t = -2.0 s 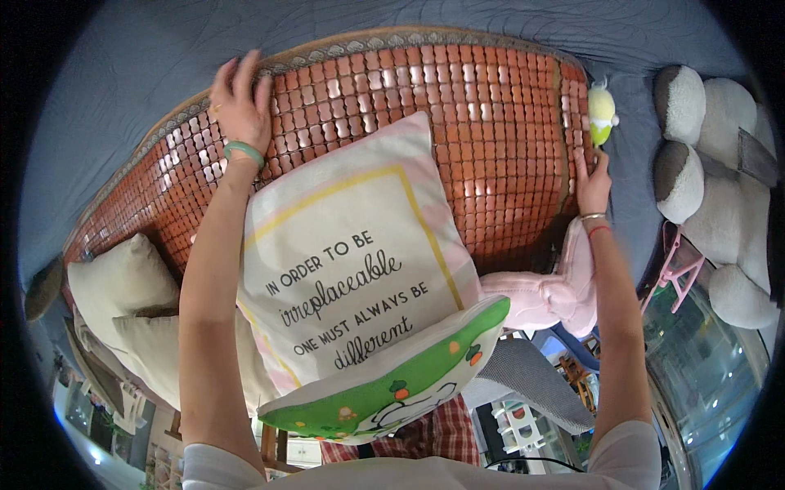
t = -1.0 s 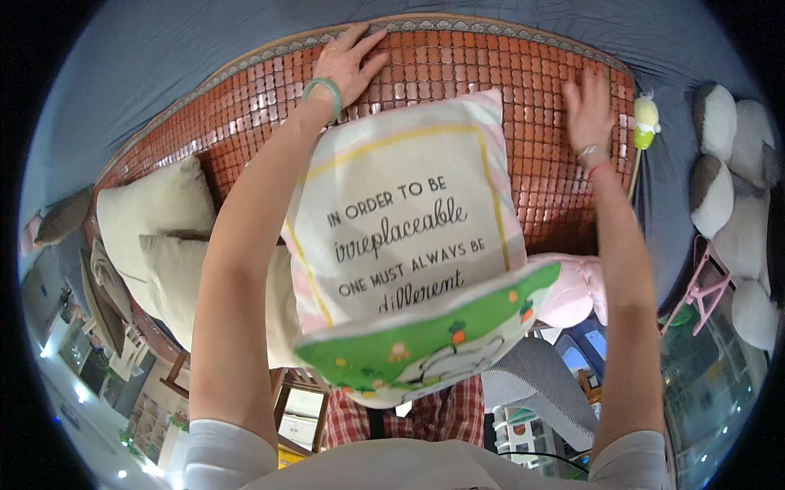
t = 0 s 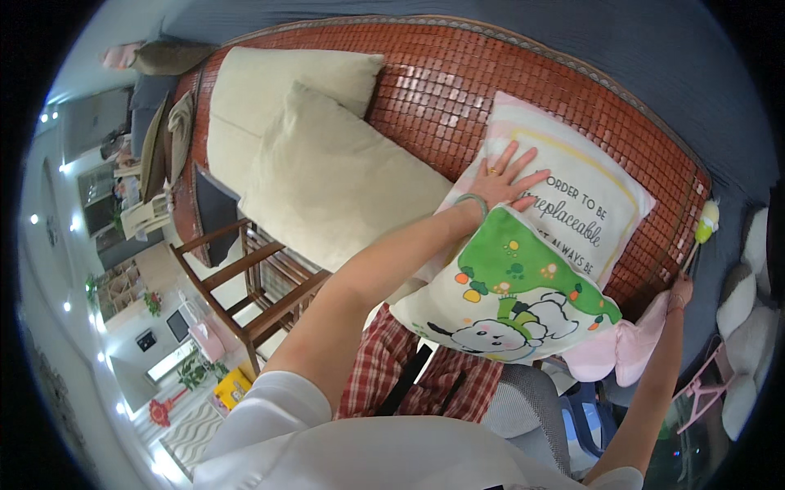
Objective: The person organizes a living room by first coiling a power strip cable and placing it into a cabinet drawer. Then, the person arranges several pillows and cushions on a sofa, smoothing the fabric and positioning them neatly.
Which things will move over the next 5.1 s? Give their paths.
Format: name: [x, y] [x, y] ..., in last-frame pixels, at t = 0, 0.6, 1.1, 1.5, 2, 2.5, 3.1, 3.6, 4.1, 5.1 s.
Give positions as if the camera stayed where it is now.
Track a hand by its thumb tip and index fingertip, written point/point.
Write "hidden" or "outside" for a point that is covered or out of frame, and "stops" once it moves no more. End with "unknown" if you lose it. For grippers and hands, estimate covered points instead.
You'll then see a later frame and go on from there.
large beige cushion with crossed stripes: [264, 98] [264, 98] [264, 98] [264, 98] [264, 98] [278, 125] [258, 98] [165, 108] [173, 59] [210, 29]
left hand: [528, 202]/[543, 175] [503, 204]/[517, 191] [415, 265]/[420, 239] [302, 225]/[311, 211] [260, 193]/[273, 195] [238, 173]/[258, 176] [212, 133]/[225, 131] [133, 115]/[139, 116] [131, 72]/[141, 71] [184, 23]/[168, 22]
right hand: [677, 267]/[678, 274] [568, 277]/[597, 236] [504, 232]/[517, 206] [332, 249]/[340, 248] [337, 227]/[370, 235] [303, 209]/[304, 214] [282, 173]/[297, 188] [147, 100]/[160, 113] [138, 50]/[148, 63] [206, 1]/outside

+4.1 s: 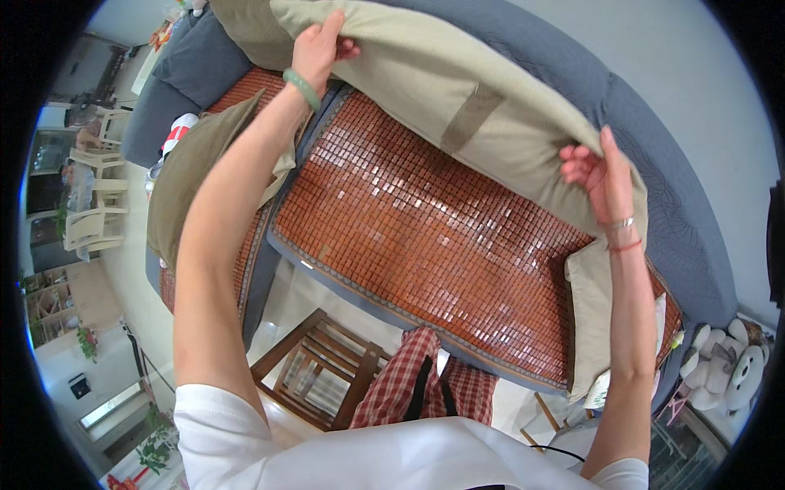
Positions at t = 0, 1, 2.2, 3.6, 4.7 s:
large beige cushion with crossed stripes: [472, 104] [492, 94] [479, 131] stops
brown ribbed pillow with beige back: [591, 312] [591, 312] [586, 299] [576, 296] [477, 245]
left hand: [343, 13]/[349, 29] [466, 39]/outside [555, 193]/[546, 177] [568, 265]/[552, 265] [397, 206]/[374, 191]
right hand: [612, 128]/[578, 147] [577, 101]/[576, 59] [579, 304]/[584, 295] [581, 361]/[566, 356] [553, 294]/[569, 291]

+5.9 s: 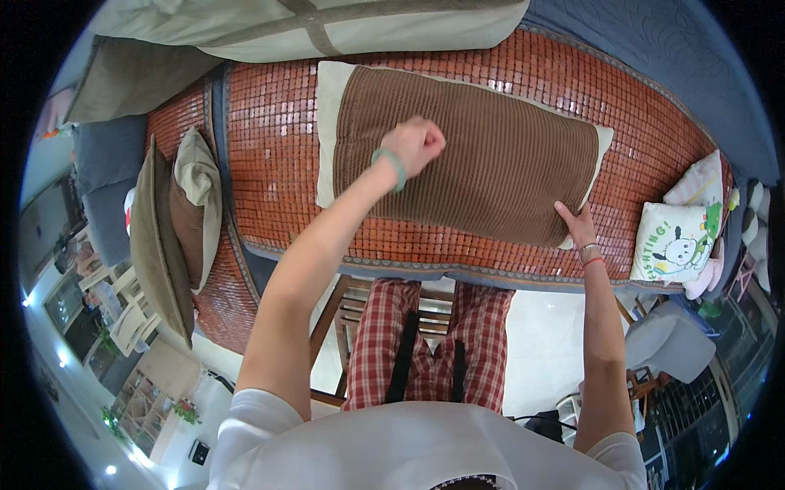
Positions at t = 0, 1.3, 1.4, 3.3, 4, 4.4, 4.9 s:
olive corduroy cushion: [157, 239] [157, 239] [157, 239] [157, 239] [153, 261] [141, 285] [173, 313]
left hand: [437, 143]/[431, 145] [58, 154]/[70, 143] unknown

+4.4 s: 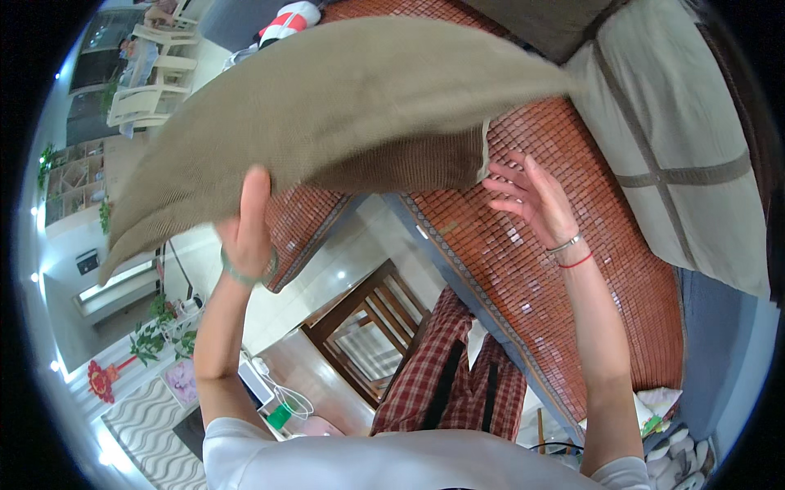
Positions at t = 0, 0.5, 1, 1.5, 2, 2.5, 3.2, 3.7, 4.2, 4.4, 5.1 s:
olive corduroy cushion: [325, 116] [506, 257] [603, 331] [674, 366] [656, 344] [628, 361] [605, 361] [658, 371] [696, 333] [701, 322] [721, 348]
left hand: [256, 186]/[247, 155] [509, 442]/[528, 371] [674, 396]/[659, 392] [654, 270]/[658, 245] [658, 236]/[643, 227] [604, 289]/[603, 284] [556, 290]/[541, 259] [618, 316]/[619, 304] [709, 267]/[714, 259] [707, 257]/[712, 248] [735, 283]/[726, 253]
right hand: [532, 160]/[511, 156] [644, 358]/[643, 346] [658, 429]/[661, 422] [673, 386]/[671, 377] [652, 395]/[652, 387] [624, 432]/[628, 425] [600, 392]/[596, 388] [649, 416]/[649, 407] [696, 394]/[697, 389] [704, 380]/[705, 377] [700, 355]/[710, 357]

